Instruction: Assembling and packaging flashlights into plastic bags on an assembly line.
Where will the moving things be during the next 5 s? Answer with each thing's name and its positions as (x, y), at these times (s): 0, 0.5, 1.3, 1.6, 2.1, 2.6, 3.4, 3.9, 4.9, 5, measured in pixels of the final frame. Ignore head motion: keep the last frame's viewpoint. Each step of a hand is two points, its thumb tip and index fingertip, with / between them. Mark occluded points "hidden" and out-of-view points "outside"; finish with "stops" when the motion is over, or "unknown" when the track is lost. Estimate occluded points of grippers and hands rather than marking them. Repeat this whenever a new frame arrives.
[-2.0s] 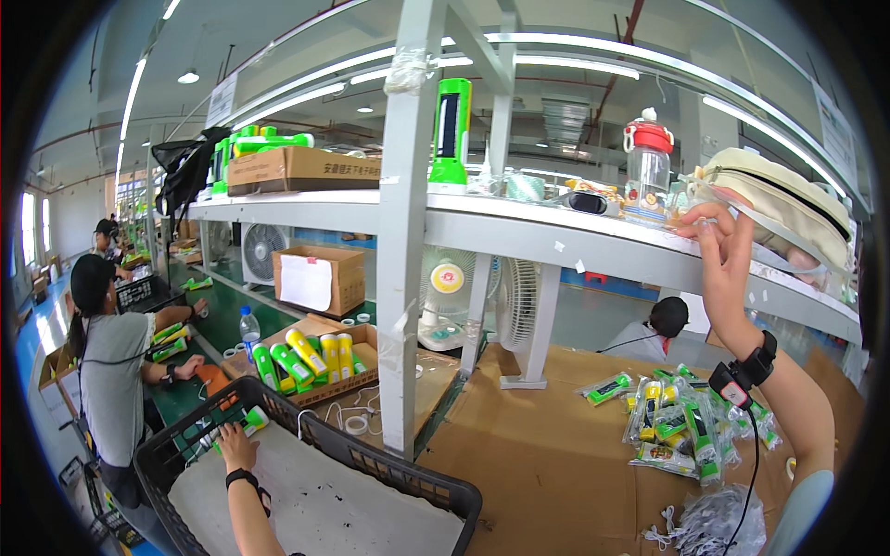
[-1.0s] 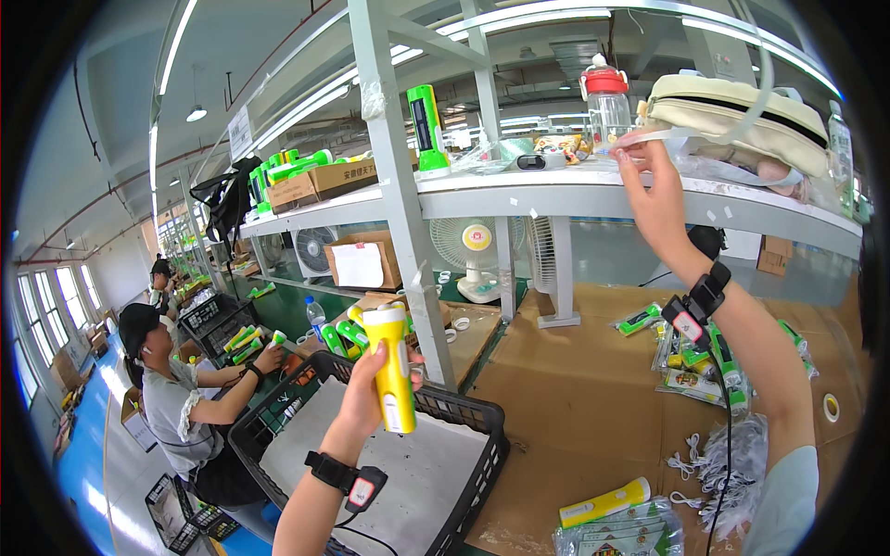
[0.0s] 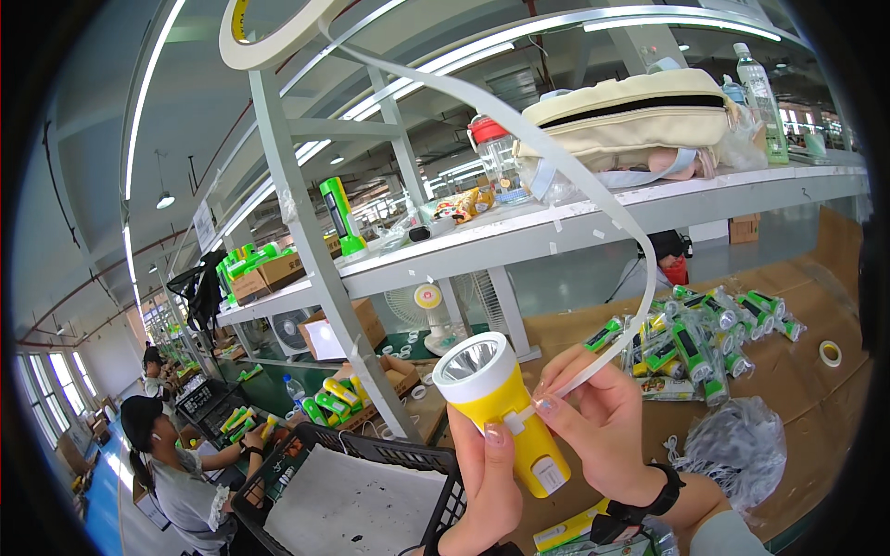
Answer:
yellow and green flashlight: (503, 414) (494, 432) (535, 408) (517, 419) (530, 503) outside outside (521, 545) stops
white tape roll with trailing strip: (535, 142) (531, 163) (505, 156) (512, 194) (513, 86) (502, 105) hidden hidden hidden hidden
left hand: (488, 422)/(475, 373) (506, 432)/(465, 380) (523, 382)/(515, 368) (504, 400)/(509, 402) (534, 476)/(531, 468) (480, 546)/(481, 539) (496, 551)/(480, 531) outside/(616, 555) outside outside
right hand: (538, 405)/(542, 393) (536, 421)/(541, 415) (540, 401)/(533, 391) (526, 462)/(519, 464) (522, 208)/(531, 205) (518, 224)/(529, 197) outside outside outside outside

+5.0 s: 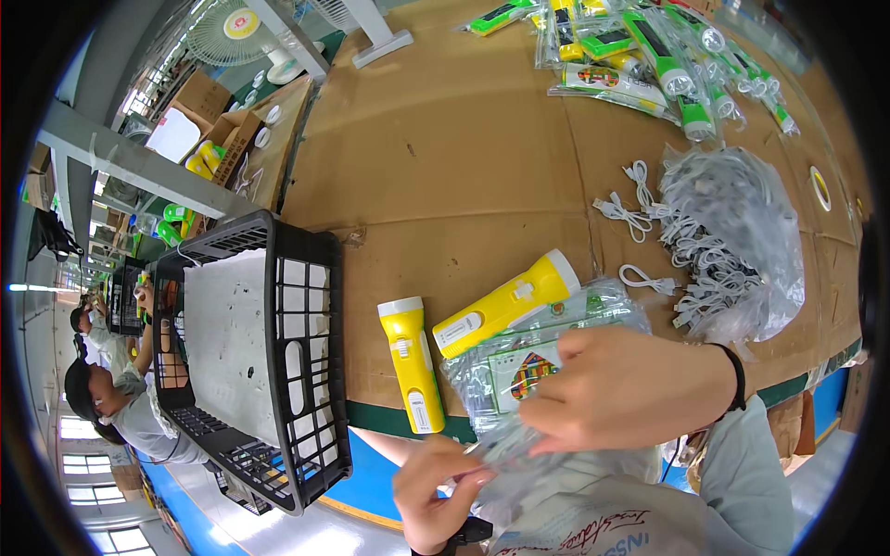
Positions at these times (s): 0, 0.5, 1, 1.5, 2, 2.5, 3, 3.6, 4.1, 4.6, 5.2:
yellow and green flashlight: (505, 304) (498, 301) (552, 357) (537, 391) (523, 339) (550, 310) (550, 328) (421, 406) (433, 407) (599, 105) (560, 121)
clear printed plastic bag: (515, 452) (539, 460) (553, 451) (530, 381) (512, 334) (528, 318) (540, 328) (418, 407) (431, 408) (595, 105) (556, 122)
coiled white USB cable: (624, 214) (624, 214) (624, 214) (624, 214) (611, 206) (480, 373) (548, 348) hidden hidden hidden hidden
left hand: (482, 466)/(469, 458) (443, 542)/(441, 526) (513, 483)/(507, 467) (514, 460)/(505, 445) (453, 416)/(441, 398) (455, 409)/(446, 404) (445, 418)/(424, 405) (299, 461)/(317, 450) (283, 439)/(274, 418) (551, 414)/(557, 393) (548, 400)/(562, 375)
right hand: (561, 439)/(566, 409) (525, 314)/(495, 282) (554, 426)/(488, 377) (543, 419)/(532, 400) (613, 200)/(623, 195) (530, 382)/(525, 364) (486, 449)/(487, 433) (499, 354)/(493, 334) (529, 352)/(548, 332) (646, 101)/(643, 99) (596, 275)/(594, 233)

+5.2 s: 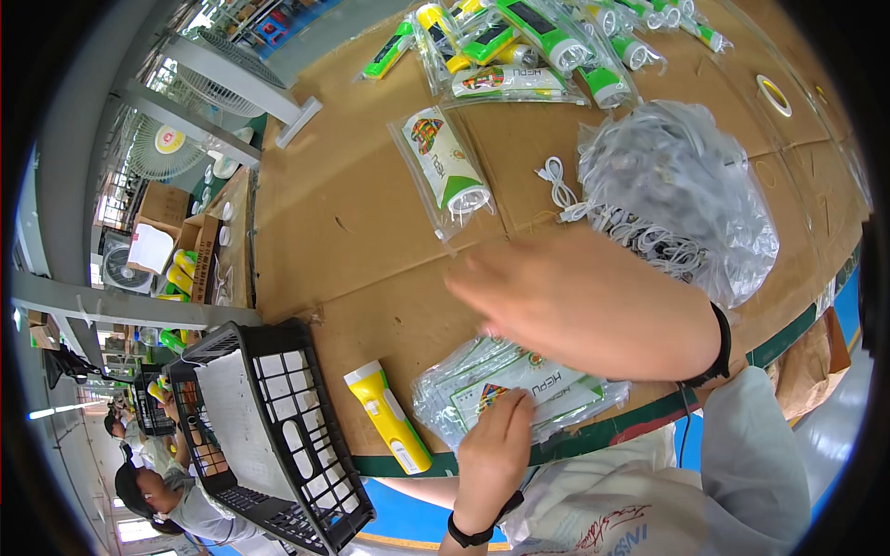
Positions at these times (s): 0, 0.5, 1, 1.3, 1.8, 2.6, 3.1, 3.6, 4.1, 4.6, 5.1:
yellow and green flashlight: (388, 417) (388, 417) (388, 417) (388, 417) (388, 417) (383, 416) (462, 442) (534, 442) (495, 416) (483, 425) (495, 412)
clear printed plastic bag: (526, 389) (508, 390) (506, 408) (505, 363) (495, 496) (490, 507) (474, 456) (542, 423) (493, 409) (485, 418) (498, 393)
coiled white USB cable: hidden hidden hidden hidden hidden hidden (574, 216) (574, 216) (582, 206) (436, 470) hidden
left hand: (524, 422)/(529, 399) (455, 415)/(455, 412) (470, 460)/(458, 463) (461, 458)/(445, 465) (463, 509)/(449, 505) outside/(432, 546) (489, 524)/(479, 517) (506, 503)/(496, 504) (473, 484)/(461, 478) (461, 466)/(452, 466) (452, 470)/(443, 471)
right hand: (501, 319)/(488, 279) (521, 376)/(522, 358) (536, 370)/(536, 351) (497, 474)/(483, 469) (507, 483)/(494, 461) (387, 405)/(374, 407) (478, 485)/(436, 451) (567, 418)/(541, 407) (594, 200)/(581, 189) (481, 450)/(471, 449) (450, 489)/(448, 494)

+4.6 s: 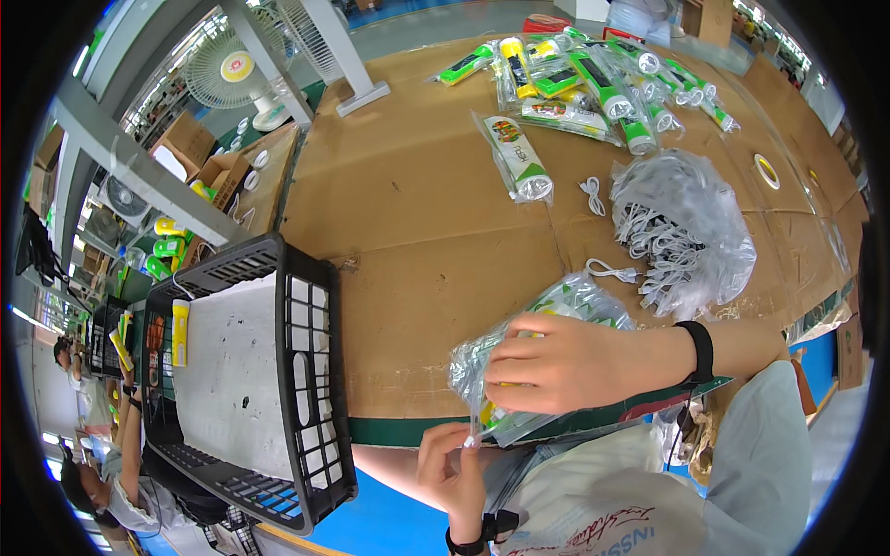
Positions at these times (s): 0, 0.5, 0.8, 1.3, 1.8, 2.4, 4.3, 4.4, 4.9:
yellow and green flashlight: (508, 389) (544, 346) (550, 349) (487, 445) (524, 402) (541, 104) hidden hidden hidden
clear printed plastic bag: (503, 389) (538, 333) (546, 338) (508, 430) (526, 387) (536, 103) hidden hidden hidden
coiled white USB cable: (480, 410) hidden hidden hidden (507, 427) (525, 96) hidden hidden hidden
left hand: (475, 436)/(468, 433) (472, 433)/(465, 432) (467, 441)/(463, 435) (455, 459)/(452, 461) (398, 516)/(402, 510) (482, 501)/(485, 494) (478, 518)/(467, 504) (484, 501)/(477, 486) (484, 498)/(488, 494)
right hand: (522, 396)/(515, 391) (484, 440)/(487, 440) (483, 438)/(479, 436) (501, 430)/(500, 426) (552, 313)/(550, 310) (594, 32)/(578, 18) (549, 274)/(531, 269) (518, 380)/(503, 380) (479, 498)/(464, 503)

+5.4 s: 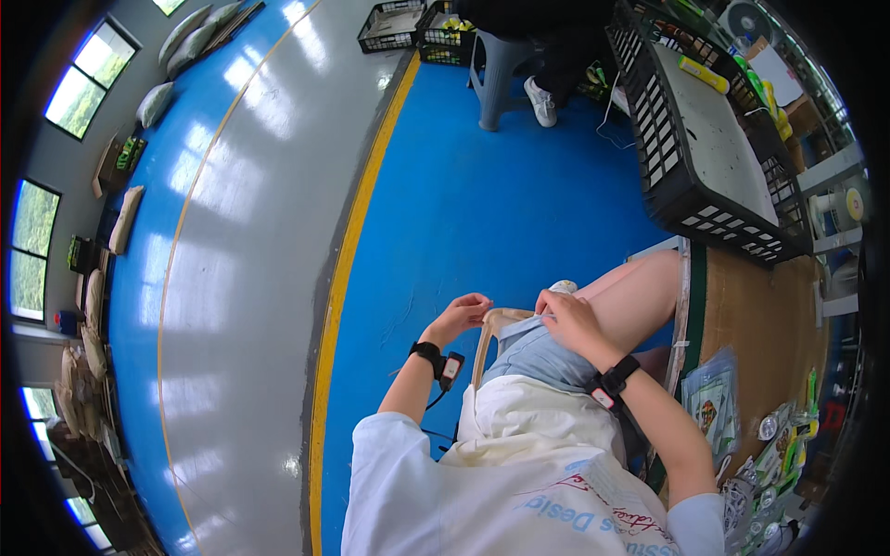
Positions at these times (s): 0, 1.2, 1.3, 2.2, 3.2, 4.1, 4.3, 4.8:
yellow and green flashlight: (704, 75) (704, 75) (704, 75) (706, 65) (822, 365) (806, 392) (810, 410) (819, 428)
left hand: (489, 306)/(491, 307) (687, 63)/(686, 54) (679, 64)/(679, 56) (690, 68)/(685, 55) (782, 289)/(766, 318) (767, 361)/(770, 336) (777, 375)/(789, 349) (771, 379)/(764, 376)
right hand: (548, 317)/(545, 309) (685, 459)/(681, 442) (696, 464)/(687, 456) unknown

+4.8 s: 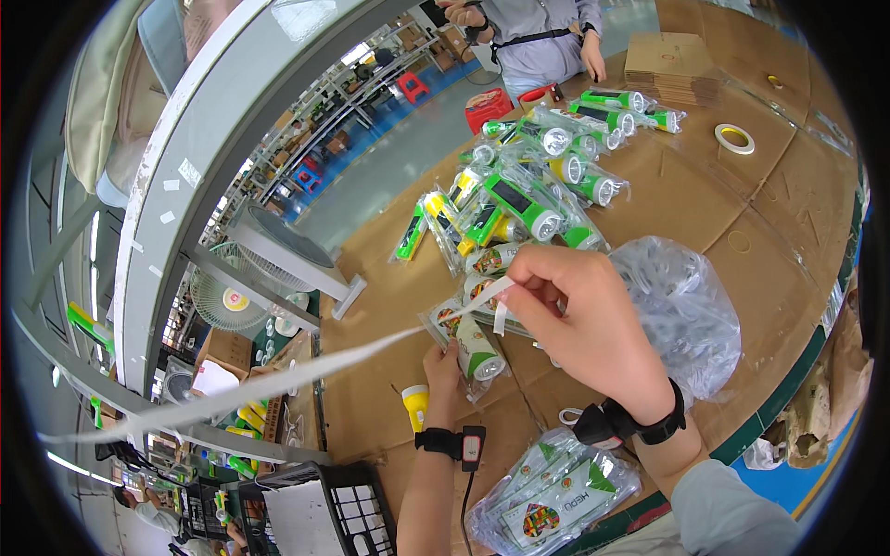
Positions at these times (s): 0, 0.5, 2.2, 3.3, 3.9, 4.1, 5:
yellow and green flashlight: (471, 345) (434, 344) stops
yellow and green flashlight: (420, 414) (420, 414) (421, 437) (401, 346) (330, 374) (333, 374) (304, 390)
white tape roll with trailing strip: (257, 389) (382, 413) (673, 69) (336, 381) (351, 425) (356, 433) (378, 452)
clear printed plastic bag: (469, 345) (432, 344) stops
left hand: (451, 336)/(455, 340) (468, 310)/(442, 298) (441, 424)/(411, 423) (401, 365)/(406, 340) (421, 403)/(387, 361) (418, 399)/(388, 363) (397, 408)/(378, 363)
right hand: (513, 288)/(529, 294) (511, 294)/(524, 296) (651, 185)/(659, 136) (432, 349)/(429, 344) (416, 375)/(426, 372) stops

